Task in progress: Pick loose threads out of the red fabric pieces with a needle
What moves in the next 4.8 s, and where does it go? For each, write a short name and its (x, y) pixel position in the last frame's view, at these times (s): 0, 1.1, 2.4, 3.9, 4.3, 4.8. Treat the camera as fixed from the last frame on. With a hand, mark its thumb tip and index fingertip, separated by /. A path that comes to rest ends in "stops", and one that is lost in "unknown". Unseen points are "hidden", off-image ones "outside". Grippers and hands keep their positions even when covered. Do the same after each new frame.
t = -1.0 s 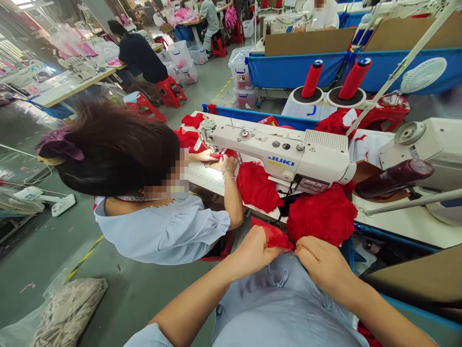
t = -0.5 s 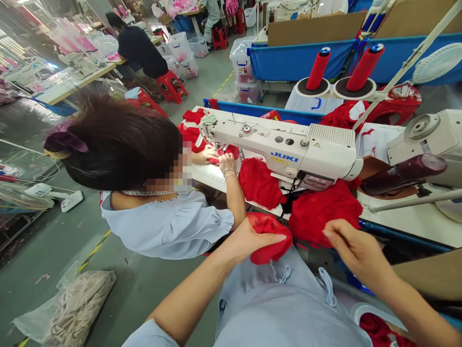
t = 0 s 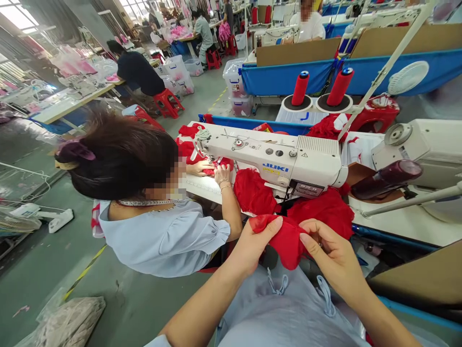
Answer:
left hand: (283, 217)/(284, 224) (296, 231)/(292, 230) (284, 218)/(281, 220) (293, 228)/(290, 220) (281, 217)/(289, 223) (288, 222)/(291, 224)
right hand: (301, 234)/(299, 242) (303, 227)/(301, 236) (304, 222)/(301, 228) (302, 224)/(300, 228) (316, 225)/(314, 231) (323, 237)/(306, 219)

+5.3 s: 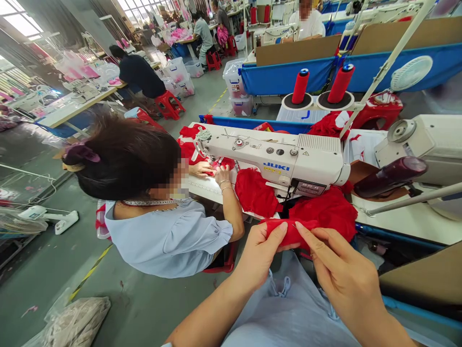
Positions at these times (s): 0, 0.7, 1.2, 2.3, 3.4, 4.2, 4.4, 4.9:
red fabric piece: (290, 233) (292, 231) (293, 231) (293, 233) (296, 240) (295, 250) stops
needle: (295, 224) (297, 223) (298, 222) (297, 222) (306, 220) (306, 230) (315, 229) (301, 229)
left hand: (290, 222)/(303, 225) (291, 224)/(306, 221) (296, 224)/(307, 223) (296, 225)/(303, 222) (296, 231)/(303, 232) (305, 243)/(297, 242) (298, 238)/(290, 247) (302, 239)/(295, 236)
right hand: (321, 245)/(295, 226) (318, 245)/(295, 223) (318, 242)/(297, 224) (317, 244)/(297, 225) (313, 241)/(304, 223) (306, 238)/(303, 245) (308, 236)/(309, 250) (323, 252)/(303, 231)

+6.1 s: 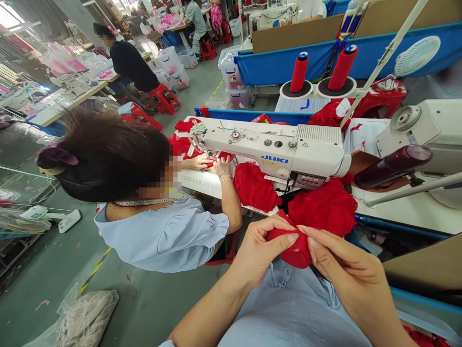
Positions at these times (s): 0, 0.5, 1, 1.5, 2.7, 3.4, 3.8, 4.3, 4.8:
red fabric piece: (295, 246) (293, 239) (290, 237) (292, 244) (290, 249) (288, 241) (287, 240) (287, 243) (282, 236)
right hand: (309, 246)/(297, 228) (319, 247)/(297, 228) (315, 246)/(293, 226) (309, 237)/(300, 222) (307, 239)/(296, 229) (311, 245)/(290, 227) (313, 247)/(290, 227) (302, 244)/(292, 230) (300, 240)/(292, 230)

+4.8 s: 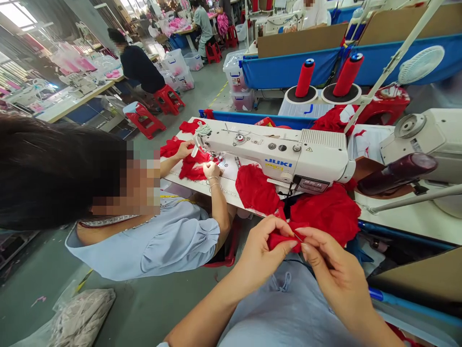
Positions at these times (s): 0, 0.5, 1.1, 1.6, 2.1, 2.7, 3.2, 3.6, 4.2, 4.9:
red fabric piece: (286, 240) (301, 242) (305, 245) (288, 244) (303, 242) (287, 238) (289, 236) (271, 228) (302, 253) (297, 265)
needle: (298, 237) (291, 247) (298, 250) (298, 236) (286, 251) (298, 224) (322, 221) (313, 234) (303, 248) hidden
left hand: (297, 240)/(296, 238) (291, 241)/(306, 243) (300, 241)/(312, 248) (296, 242)/(305, 247) (297, 236)/(302, 247) (290, 233)/(294, 232) (291, 237)/(294, 227) (298, 247)/(301, 259) (303, 245)/(305, 258) (309, 255)/(313, 264)
right hand: (304, 244)/(296, 234) (297, 252)/(291, 251) (307, 252)/(300, 252) (300, 238)/(298, 240) (297, 263)/(288, 268) (294, 234)/(293, 241) (313, 228)/(307, 236) (298, 251)/(302, 264) (316, 247)/(320, 263) (301, 273)/(311, 292)

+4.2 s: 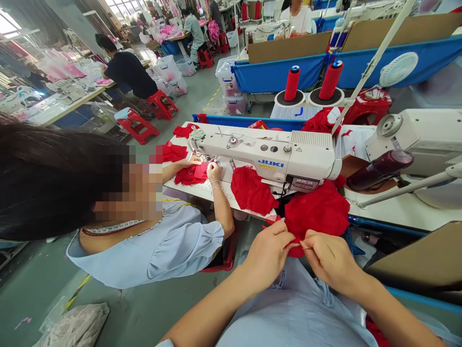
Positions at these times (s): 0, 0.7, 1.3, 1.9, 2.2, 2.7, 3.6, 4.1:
red fabric piece: (295, 249) (291, 261) (288, 271) (290, 244) (290, 241) (290, 244) (292, 259) (292, 240)
left hand: (296, 241)/(298, 254) (302, 250)/(307, 259) (296, 262)/(295, 270) (286, 237)/(290, 249) (285, 232)/(290, 239) (296, 242)/(297, 240) (283, 249)/(279, 260) (298, 234)/(294, 247)
right hand: (307, 241)/(312, 256) (293, 266)/(302, 283) (310, 258)/(318, 278) (319, 243)/(319, 258) (306, 236)/(312, 247) (302, 224)/(316, 248) (336, 212)/(318, 230) (304, 234)/(294, 231)

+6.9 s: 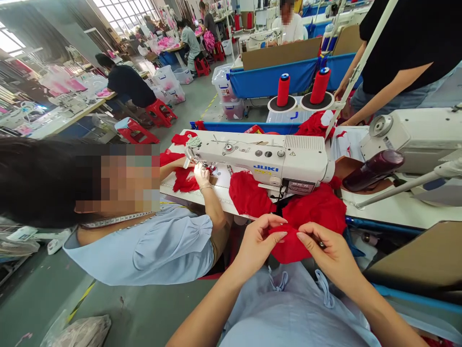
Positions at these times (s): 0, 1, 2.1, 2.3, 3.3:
left hand: (288, 232)/(287, 224) (287, 232)/(295, 234) (272, 216)/(284, 228) (273, 217)/(284, 225) (279, 228)/(283, 222)
right hand: (297, 234)/(297, 242) (294, 237)/(296, 245) (295, 231)/(292, 237) (295, 231)/(292, 238) (291, 228)/(287, 231)

